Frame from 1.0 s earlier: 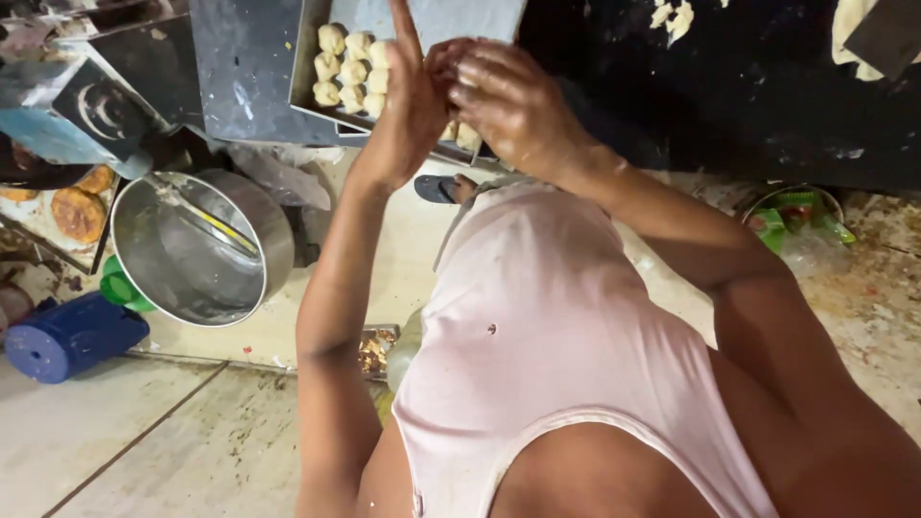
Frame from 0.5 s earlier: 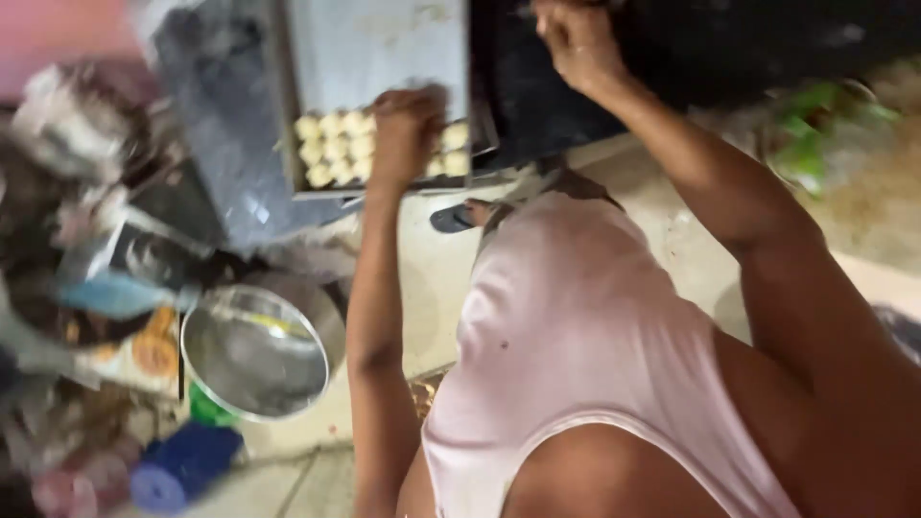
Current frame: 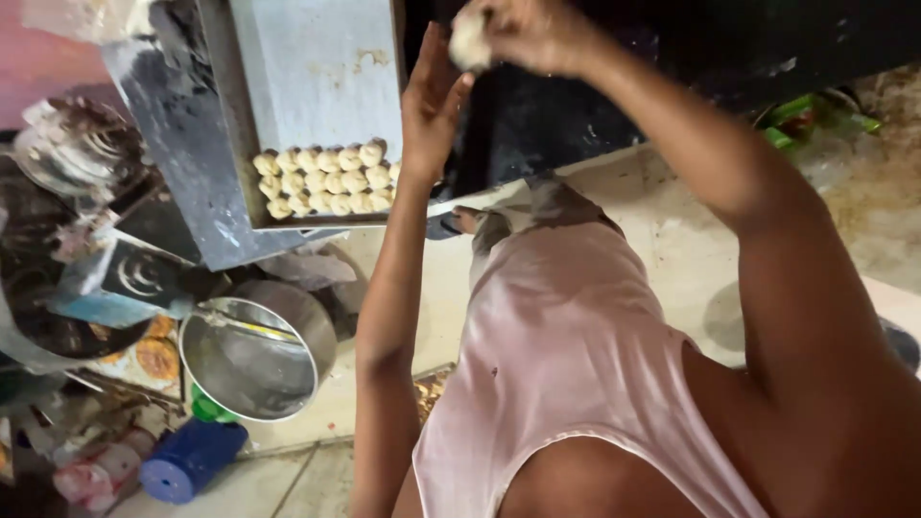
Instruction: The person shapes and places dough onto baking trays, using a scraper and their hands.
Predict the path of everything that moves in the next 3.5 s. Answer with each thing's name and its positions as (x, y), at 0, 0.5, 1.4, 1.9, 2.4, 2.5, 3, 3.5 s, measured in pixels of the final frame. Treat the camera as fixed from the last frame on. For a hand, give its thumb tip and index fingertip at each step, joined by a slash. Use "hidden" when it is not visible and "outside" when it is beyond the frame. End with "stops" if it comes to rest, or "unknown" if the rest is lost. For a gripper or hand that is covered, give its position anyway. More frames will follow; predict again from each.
small dough piece: hidden (464, 68) (454, 72) (425, 117) (382, 150) (391, 162) (424, 178) hidden
left hand: (467, 83)/(446, 39) (475, 77)/(478, 48) (469, 80)/(463, 65) (424, 133)/(424, 97) (387, 162)/(385, 128) (392, 171)/(393, 134) (378, 151)/(351, 116) (383, 185)/(374, 182)

